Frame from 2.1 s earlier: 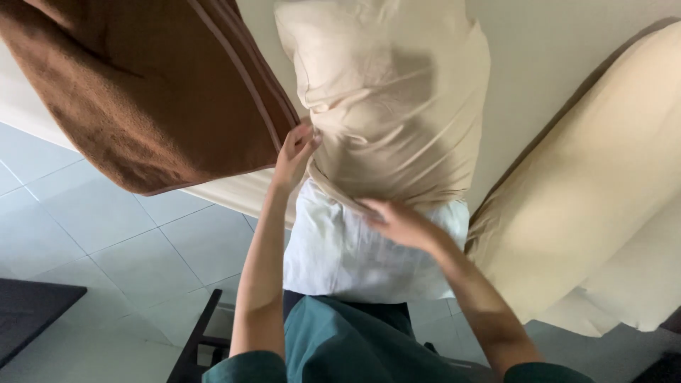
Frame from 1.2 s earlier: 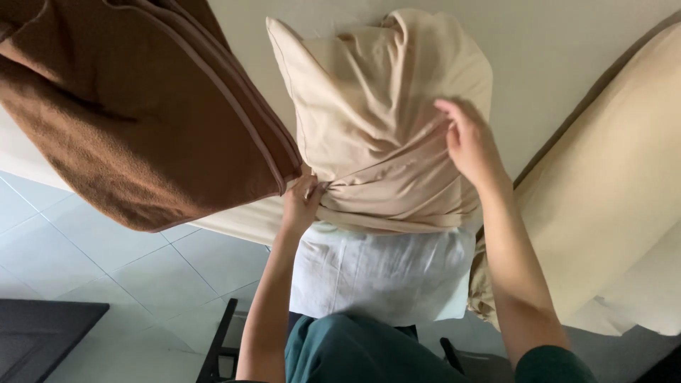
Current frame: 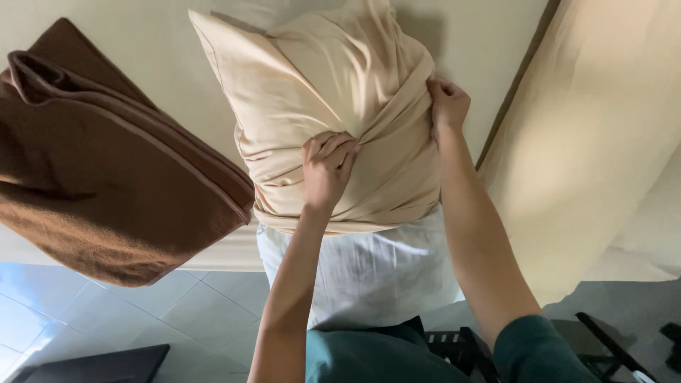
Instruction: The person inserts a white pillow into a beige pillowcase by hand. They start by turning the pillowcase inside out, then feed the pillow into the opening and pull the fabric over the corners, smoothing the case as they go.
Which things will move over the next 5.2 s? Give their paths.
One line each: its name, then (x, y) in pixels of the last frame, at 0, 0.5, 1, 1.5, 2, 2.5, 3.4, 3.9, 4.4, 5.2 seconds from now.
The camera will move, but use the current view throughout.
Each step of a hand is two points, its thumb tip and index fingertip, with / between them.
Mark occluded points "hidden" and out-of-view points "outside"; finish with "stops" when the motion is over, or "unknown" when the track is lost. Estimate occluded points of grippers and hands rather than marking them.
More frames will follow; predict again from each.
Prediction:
white pillow: (367, 271) (365, 279) (372, 293) (357, 313) (353, 303) (347, 308) (375, 284) (387, 274) (366, 285) (366, 282)
beige pillowcase: (335, 122) (337, 120) (335, 139) (359, 156) (354, 147) (348, 152) (340, 134) (343, 127) (339, 132) (338, 132)
left hand: (360, 145)/(358, 145) (387, 135)/(382, 119) (387, 204)/(378, 196) (251, 124)/(267, 118) (273, 184)/(284, 206) (246, 191)/(252, 180) (363, 151)/(378, 116) (397, 134)/(401, 113) (430, 130)/(431, 128) (429, 146)/(426, 140)
right hand: (430, 78)/(431, 80) (435, 147)/(429, 154) (406, 178)/(388, 150) (421, 218)/(420, 210) (342, 191)/(341, 188) (341, 220)/(347, 217) (432, 149)/(427, 133) (436, 92)/(434, 98) (452, 135)/(446, 138) (449, 108)/(435, 117)

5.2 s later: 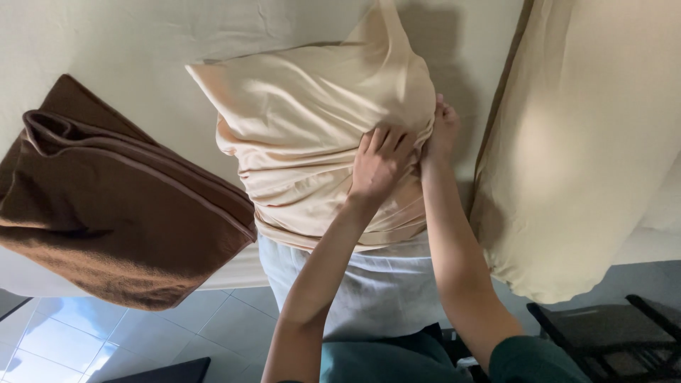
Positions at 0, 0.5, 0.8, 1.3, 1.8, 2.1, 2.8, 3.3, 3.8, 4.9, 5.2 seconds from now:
white pillow: (375, 289) (381, 298) (377, 300) (372, 266) (352, 358) (345, 328) (335, 337) (349, 355) (342, 338) (357, 351) (357, 354)
beige pillowcase: (328, 144) (327, 153) (322, 150) (327, 111) (257, 165) (229, 168) (208, 188) (221, 189) (239, 185) (278, 185) (275, 186)
left hand: (416, 146)/(412, 140) (413, 190)/(408, 191) (389, 179)/(387, 173) (331, 204)/(322, 185) (273, 251)/(278, 243) (282, 276)/(263, 266) (271, 252)/(263, 257) (290, 268)/(235, 257) (310, 253)/(286, 254) (332, 293)/(325, 293) (331, 295)/(326, 289)
right hand: (441, 99)/(428, 111) (428, 167)/(453, 141) (421, 174)/(414, 168) (440, 195)/(438, 201) (309, 324)/(332, 314) (337, 244)/(320, 213) (325, 342)/(360, 322) (324, 351)/(319, 351) (316, 328)/(341, 324) (295, 124)/(267, 115) (288, 128)/(280, 127)

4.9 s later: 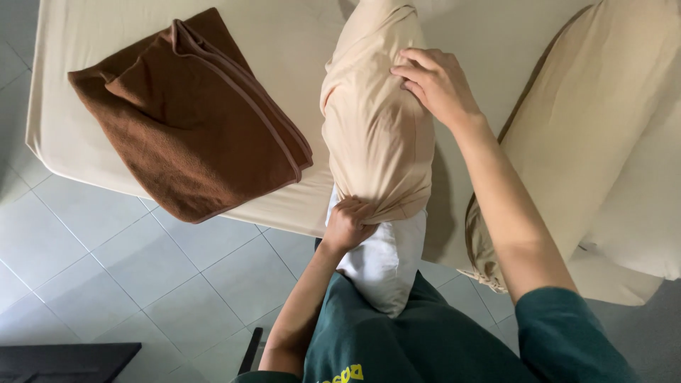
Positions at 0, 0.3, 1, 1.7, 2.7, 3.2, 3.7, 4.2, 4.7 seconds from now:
white pillow: (385, 261) (385, 261) (384, 262) (414, 264) (399, 259) (403, 272) (410, 272) (402, 254) (411, 251)
beige pillowcase: (378, 117) (378, 115) (366, 120) (426, 122) (430, 134) (430, 145) (433, 151) (423, 133) (424, 139)
left hand: (374, 217)/(373, 212) (373, 219)/(374, 208) (381, 219)/(375, 213) (415, 217)/(403, 193) (362, 173)/(369, 178) (357, 151)/(367, 154) (356, 167)/(367, 174) (345, 131)/(346, 133) (358, 112)/(363, 114)
right hand: (403, 84)/(394, 70) (403, 80)/(400, 77) (390, 159)/(389, 155) (457, 158)/(459, 158) (407, 187)/(417, 167) (391, 217)/(399, 224) (407, 207)/(410, 206) (390, 154)/(393, 137) (391, 161)/(393, 161)

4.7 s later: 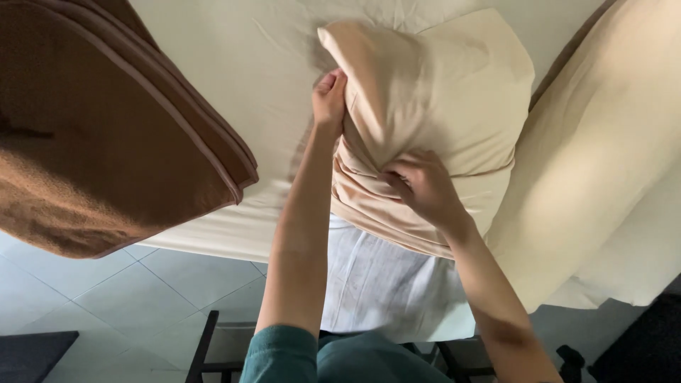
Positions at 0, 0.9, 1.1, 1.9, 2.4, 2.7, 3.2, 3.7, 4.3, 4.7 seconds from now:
white pillow: (392, 287) (394, 289) (398, 291) (399, 293) (397, 286) (395, 287) (388, 277) (395, 271) (324, 335) (318, 297)
beige pillowcase: (428, 133) (442, 145) (446, 161) (451, 167) (451, 146) (462, 148) (451, 133) (433, 123) (412, 130) (381, 109)
left hand: (339, 71)/(346, 74) (375, 84)/(398, 84) (389, 93)/(406, 95) (399, 112)/(406, 116) (375, 112)/(380, 110) (362, 110)/(368, 104) (363, 130)/(362, 115) (387, 218)/(402, 197) (316, 258)/(311, 247) (331, 268)/(290, 222)
right hand: (379, 176)/(381, 173) (456, 43)/(464, 17) (444, 53)/(440, 36) (457, 50)/(451, 40) outside (426, 189)/(439, 165) (407, 197)/(408, 185) (450, 235)/(487, 222) (338, 264)/(348, 248) (393, 237)/(402, 213)

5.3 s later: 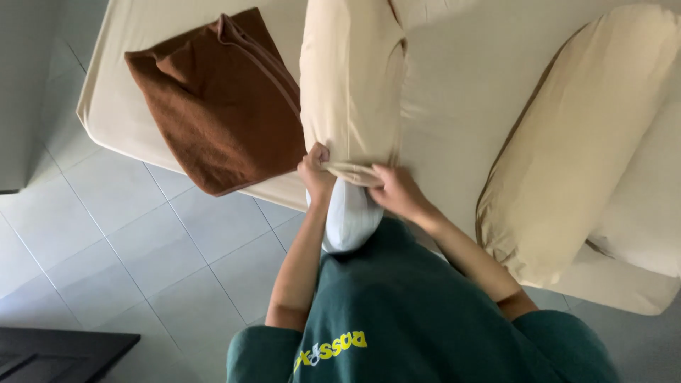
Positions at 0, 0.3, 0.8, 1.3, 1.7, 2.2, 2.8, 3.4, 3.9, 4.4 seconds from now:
white pillow: (351, 215) (355, 204) (360, 201) (376, 203) (385, 177) (365, 184) (365, 176) (368, 241) (382, 219) (386, 209)
beige pillowcase: (351, 85) (346, 86) (389, 90) (408, 107) (395, 106) (397, 106) (396, 94) (406, 85) (393, 70) (387, 93)
left hand: (341, 154)/(328, 162) (351, 182)/(337, 153) (326, 147)/(307, 152) (369, 236)/(359, 227) (374, 198)/(376, 192) (431, 204)/(409, 186) (411, 171)/(407, 185) (350, 149)/(351, 135) (359, 168)/(361, 149) (380, 174)/(360, 161)
right hand: (364, 190)/(374, 183) (391, 142)/(393, 146) (364, 178)/(361, 170) (427, 164)/(436, 159) (374, 200)/(377, 200) (417, 152)/(423, 135) (451, 138)/(456, 132) (364, 206)/(369, 197) (381, 169)/(363, 153) (405, 163)/(408, 164)

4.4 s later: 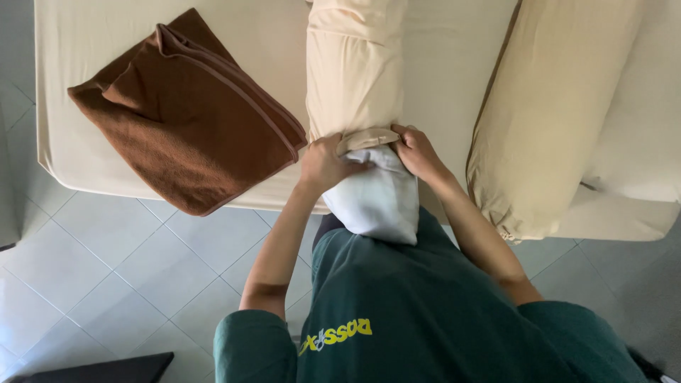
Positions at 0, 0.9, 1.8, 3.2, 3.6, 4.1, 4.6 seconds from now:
white pillow: (375, 200) (343, 206) (382, 188) (396, 227) (401, 231) (359, 200) (368, 213)
beige pillowcase: (354, 72) (349, 93) (377, 77) (450, 92) (471, 94) (406, 74) (402, 109)
left hand: (362, 163)/(340, 152) (305, 169)/(296, 166) (390, 210)/(382, 163) (395, 143)/(392, 159) (415, 177)/(409, 191) (439, 176)/(427, 187) (334, 73)/(325, 84)
right hand: (386, 148)/(390, 147) (363, 198)/(379, 203) (398, 152)/(393, 137) (443, 130)/(446, 126) (419, 123)/(422, 124) (400, 107)/(405, 100) (401, 101)/(410, 101)

